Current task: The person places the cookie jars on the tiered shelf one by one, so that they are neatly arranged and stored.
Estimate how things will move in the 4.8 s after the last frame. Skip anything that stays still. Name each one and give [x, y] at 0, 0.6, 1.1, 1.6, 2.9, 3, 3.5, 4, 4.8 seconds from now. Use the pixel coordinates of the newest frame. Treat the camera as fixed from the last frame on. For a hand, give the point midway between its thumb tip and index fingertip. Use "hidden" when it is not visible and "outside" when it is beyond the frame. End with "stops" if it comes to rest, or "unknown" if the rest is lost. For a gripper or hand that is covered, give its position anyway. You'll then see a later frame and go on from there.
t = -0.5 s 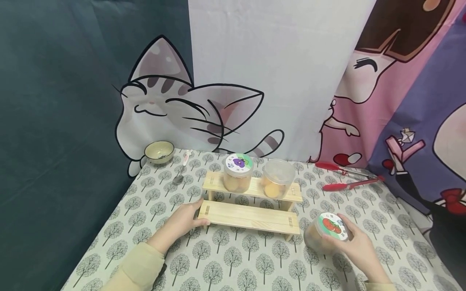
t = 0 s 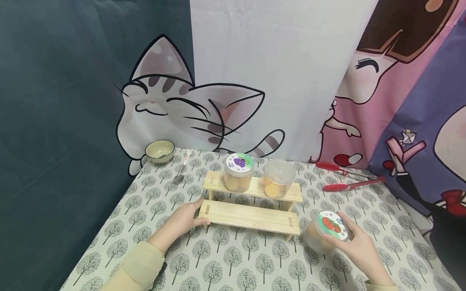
clear cookie jar with red tomato picture lid: [325, 232] [322, 230] [317, 230] [305, 224] [273, 217] [272, 217] [259, 214] [249, 213] [241, 210]
right hand: [334, 225] [329, 222] [324, 219] [312, 214] [276, 210] [273, 209] [260, 207] [249, 205] [239, 204]

